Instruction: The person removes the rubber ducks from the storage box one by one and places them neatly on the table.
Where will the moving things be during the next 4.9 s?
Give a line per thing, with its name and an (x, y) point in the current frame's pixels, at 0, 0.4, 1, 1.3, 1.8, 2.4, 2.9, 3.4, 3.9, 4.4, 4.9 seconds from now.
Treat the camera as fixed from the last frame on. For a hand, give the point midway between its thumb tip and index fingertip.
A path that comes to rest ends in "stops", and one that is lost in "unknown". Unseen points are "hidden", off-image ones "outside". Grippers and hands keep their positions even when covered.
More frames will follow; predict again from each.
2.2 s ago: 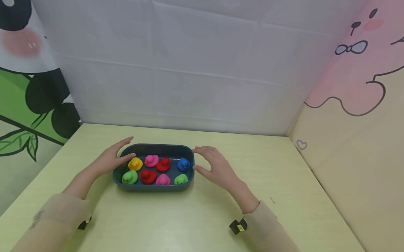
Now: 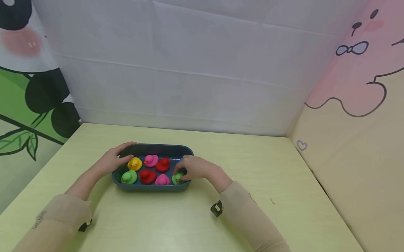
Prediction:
green rubber duck: (177, 179) (177, 174) (185, 166) (194, 157) (207, 146) (215, 142) stops
right hand: (172, 177) (172, 172) (180, 165) (190, 157) (202, 145) (210, 141) (211, 141) (212, 141) (212, 139) (211, 136) (204, 136)

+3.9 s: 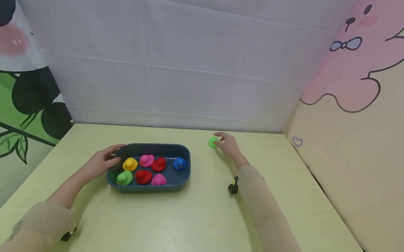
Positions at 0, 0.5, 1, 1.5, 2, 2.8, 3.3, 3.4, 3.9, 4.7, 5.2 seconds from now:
right hand: (209, 138) (208, 135) (200, 135) (189, 141) (178, 150) (173, 160) (173, 161) (173, 161) (172, 162) (174, 159) (176, 156)

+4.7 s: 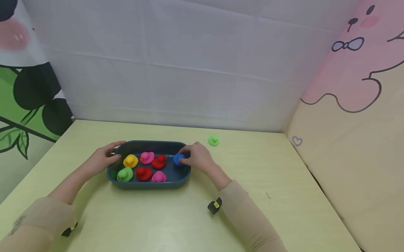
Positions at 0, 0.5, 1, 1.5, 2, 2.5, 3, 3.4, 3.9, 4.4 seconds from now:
blue rubber duck: (179, 160) (182, 156) (190, 150) (203, 143) (217, 138) (226, 137) (230, 138) (230, 138) (227, 141) (226, 141)
right hand: (174, 157) (177, 153) (184, 147) (198, 141) (212, 137) (220, 136) (225, 137) (225, 138) (222, 139) (221, 139)

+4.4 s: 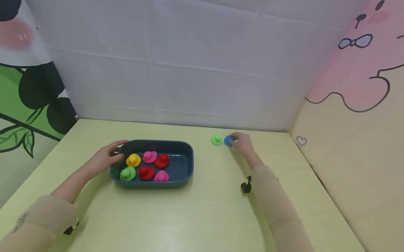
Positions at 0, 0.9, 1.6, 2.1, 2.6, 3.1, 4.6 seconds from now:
right hand: (224, 138) (226, 135) (224, 130) (217, 129) (207, 130) (193, 137) (159, 170)

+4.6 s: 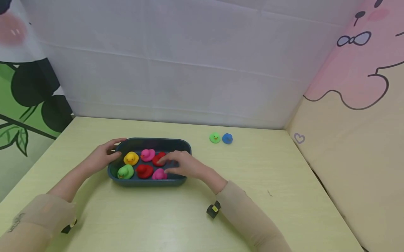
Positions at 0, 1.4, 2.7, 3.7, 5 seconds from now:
pink rubber duck: (160, 174) (159, 175) (173, 163) (197, 153) (231, 139)
right hand: (157, 168) (154, 176) (167, 164) (192, 154) (228, 140)

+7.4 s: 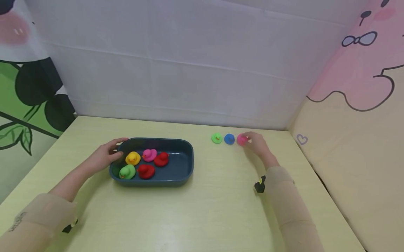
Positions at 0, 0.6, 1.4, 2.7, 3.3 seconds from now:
right hand: (237, 139) (236, 138) (240, 137) (231, 132) (220, 134)

